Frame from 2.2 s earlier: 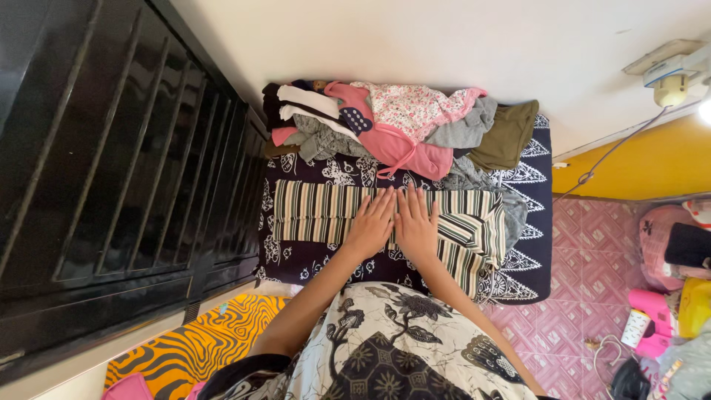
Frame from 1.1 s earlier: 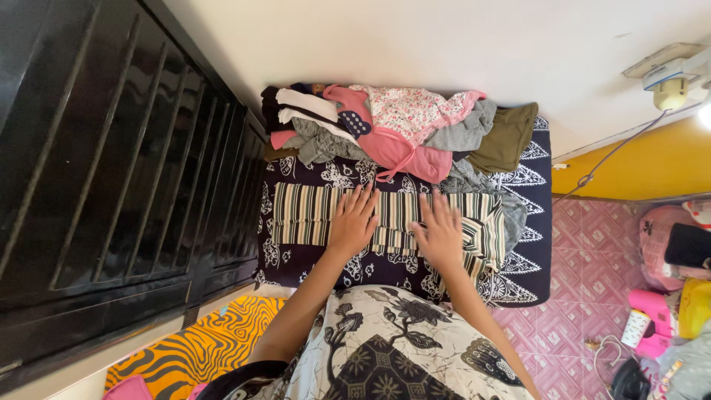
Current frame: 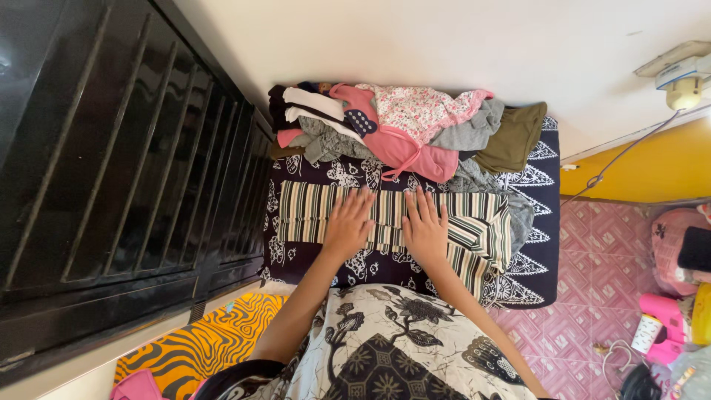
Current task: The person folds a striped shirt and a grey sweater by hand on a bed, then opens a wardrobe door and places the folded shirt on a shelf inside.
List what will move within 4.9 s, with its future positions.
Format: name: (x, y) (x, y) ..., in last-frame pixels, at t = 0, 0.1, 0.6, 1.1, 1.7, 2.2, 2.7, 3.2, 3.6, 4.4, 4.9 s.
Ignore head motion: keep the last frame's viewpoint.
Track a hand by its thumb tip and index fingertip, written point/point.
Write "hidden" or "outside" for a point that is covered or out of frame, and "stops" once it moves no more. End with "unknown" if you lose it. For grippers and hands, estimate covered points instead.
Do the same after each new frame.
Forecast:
left hand: (375, 218)/(372, 191) (354, 213)/(349, 188) (336, 189)/(319, 166) (374, 214)/(374, 189) (375, 215)/(375, 190) (384, 223)/(379, 191) (302, 196)/(286, 174) (372, 219)/(369, 192) (373, 220)/(370, 193) (374, 225)/(368, 195) (334, 210)/(317, 185)
right hand: (405, 218)/(409, 192) (405, 217)/(409, 192) (404, 212)/(410, 186) (400, 225)/(405, 195) (476, 208)/(494, 191) (403, 217)/(407, 192) (406, 219)/(410, 191) (382, 224)/(385, 197) (454, 223)/(464, 197) (407, 220)/(410, 194) (417, 240)/(432, 205)

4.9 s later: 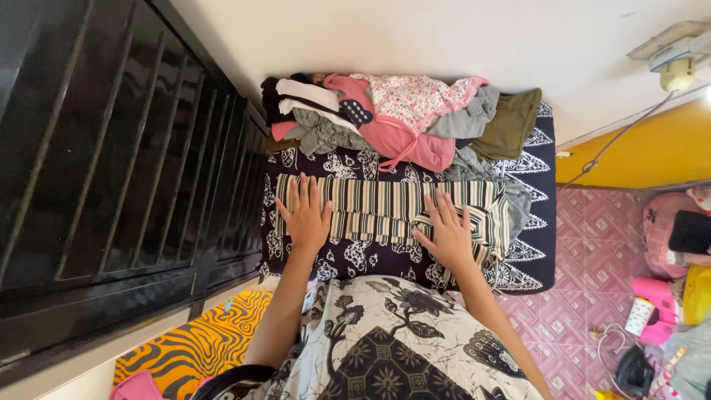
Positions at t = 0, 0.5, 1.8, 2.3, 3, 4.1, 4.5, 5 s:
black and cream striped shirt: (392, 211) (401, 205) (406, 208) (406, 210) (402, 206) (400, 201) (399, 202) (405, 203)
left hand: (330, 203)/(312, 178) (418, 248)/(428, 220) (409, 200)/(410, 196) (376, 196)/(374, 189) (371, 201)/(378, 177) (364, 210)/(369, 185) (358, 203)/(362, 178) (399, 204)/(393, 181)
right hand: (414, 230)/(429, 195) (454, 259)/(454, 231) (456, 212)/(452, 206) (452, 188)/(452, 186) (409, 210)/(424, 203) (483, 184)/(484, 177) (492, 180)/(494, 183) (405, 201)/(407, 179)

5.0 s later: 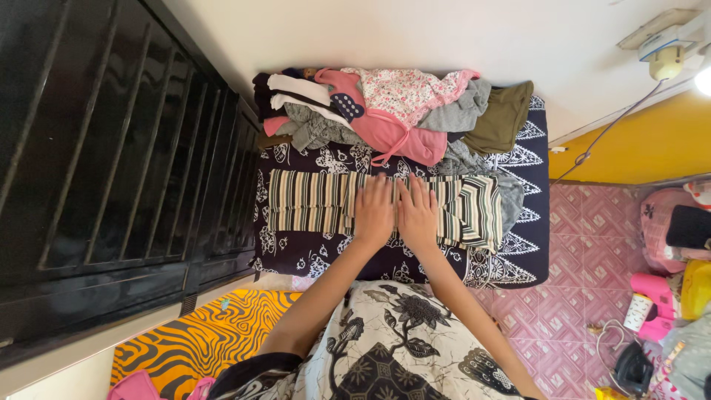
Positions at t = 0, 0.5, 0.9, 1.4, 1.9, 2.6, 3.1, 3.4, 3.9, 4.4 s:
black and cream striped shirt: (394, 206) (386, 203) stops
left hand: (392, 204)/(386, 181) (357, 200)/(339, 183) (347, 200)/(339, 187) (350, 203)/(342, 188) (393, 212)/(386, 183) (410, 212)/(403, 181) (340, 203)/(326, 179) (384, 202)/(380, 175) (313, 207)/(304, 183) (383, 208)/(377, 181)
right hand: (398, 202)/(400, 179) (388, 226)/(396, 213) (394, 224)/(398, 221) (393, 227)/(397, 224) (425, 200)/(438, 175) (420, 200)/(435, 177) (421, 199)/(434, 176) (388, 206)/(394, 179) (444, 207)/(458, 183) (389, 212)/(392, 185)

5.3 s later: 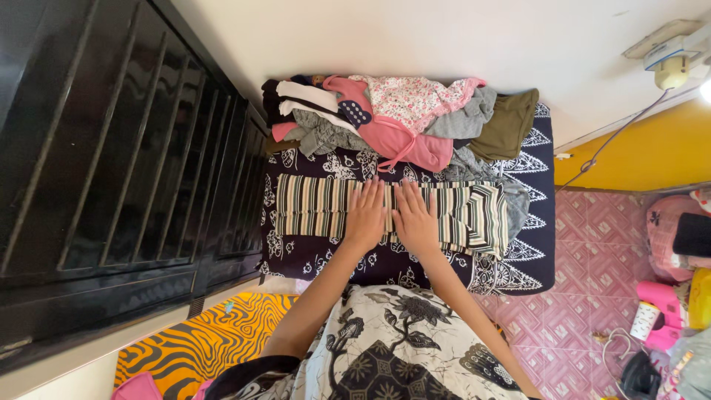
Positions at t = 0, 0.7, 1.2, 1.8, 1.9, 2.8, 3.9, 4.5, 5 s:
black and cream striped shirt: (390, 212) (390, 212) (390, 212) (390, 212) (390, 212) (387, 210) (379, 218) (410, 217) (421, 219)
left hand: (388, 207)/(384, 180) (362, 201)/(350, 171) (330, 204)/(312, 176) (297, 201)/(275, 183) (298, 200)/(273, 180) (297, 183)/(299, 179) (334, 191)/(328, 189) (352, 198)/(358, 187) (377, 191)/(377, 178)
right hand: (393, 211)/(397, 183) (424, 202)/(440, 176) (429, 209)/(442, 183) (463, 202)/(489, 183) (463, 201)/(488, 182) (410, 237)/(411, 212) (394, 237)/(388, 213) (443, 219)/(445, 208) (469, 217)/(466, 212)

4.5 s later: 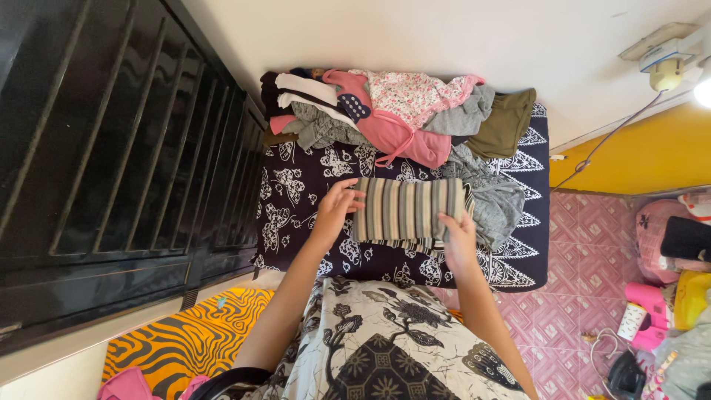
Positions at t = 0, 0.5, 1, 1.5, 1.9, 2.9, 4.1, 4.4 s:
left hand: (350, 192)/(357, 182) (376, 186)/(376, 173) (385, 192)/(375, 180) (396, 221)/(392, 187) (399, 221)/(394, 188) (382, 221)/(384, 194) (376, 204)/(366, 175) (398, 222)/(398, 192)
right hand: (441, 216)/(444, 205) (467, 214)/(464, 209) (465, 216)/(461, 214) (465, 215)/(466, 218) (464, 215)/(476, 210) (431, 221)/(439, 195) (459, 208)/(474, 187) (417, 215)/(423, 189)

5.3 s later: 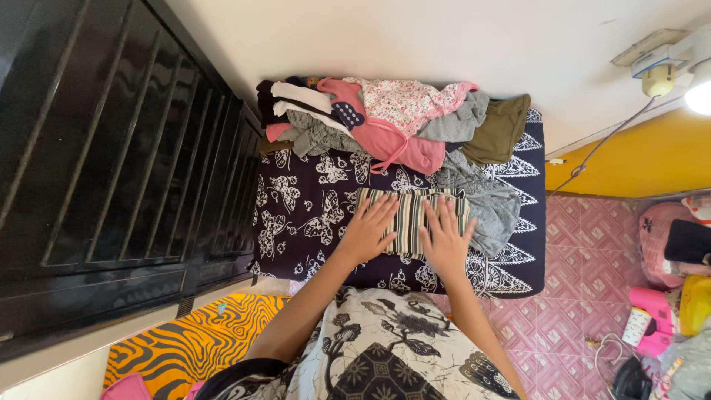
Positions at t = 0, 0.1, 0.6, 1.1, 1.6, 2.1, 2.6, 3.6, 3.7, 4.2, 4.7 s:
left hand: (396, 235)/(395, 202) (388, 235)/(383, 199) (400, 223)/(392, 191) (350, 225)/(341, 199) (399, 227)/(401, 199) (349, 211)/(339, 185) (389, 233)/(389, 203) (369, 236)/(366, 204) (353, 228)/(346, 200) (397, 234)/(399, 205) (371, 211)/(364, 187)
right hand: (421, 228)/(428, 202) (435, 227)/(441, 202) (410, 224)/(416, 198) (458, 229)/(478, 209) (404, 223)/(407, 198) (458, 217)/(476, 197) (423, 231)/(431, 205) (437, 239)/(446, 214) (452, 239)/(467, 217) (405, 226)/(411, 199) (457, 218)/(481, 201)

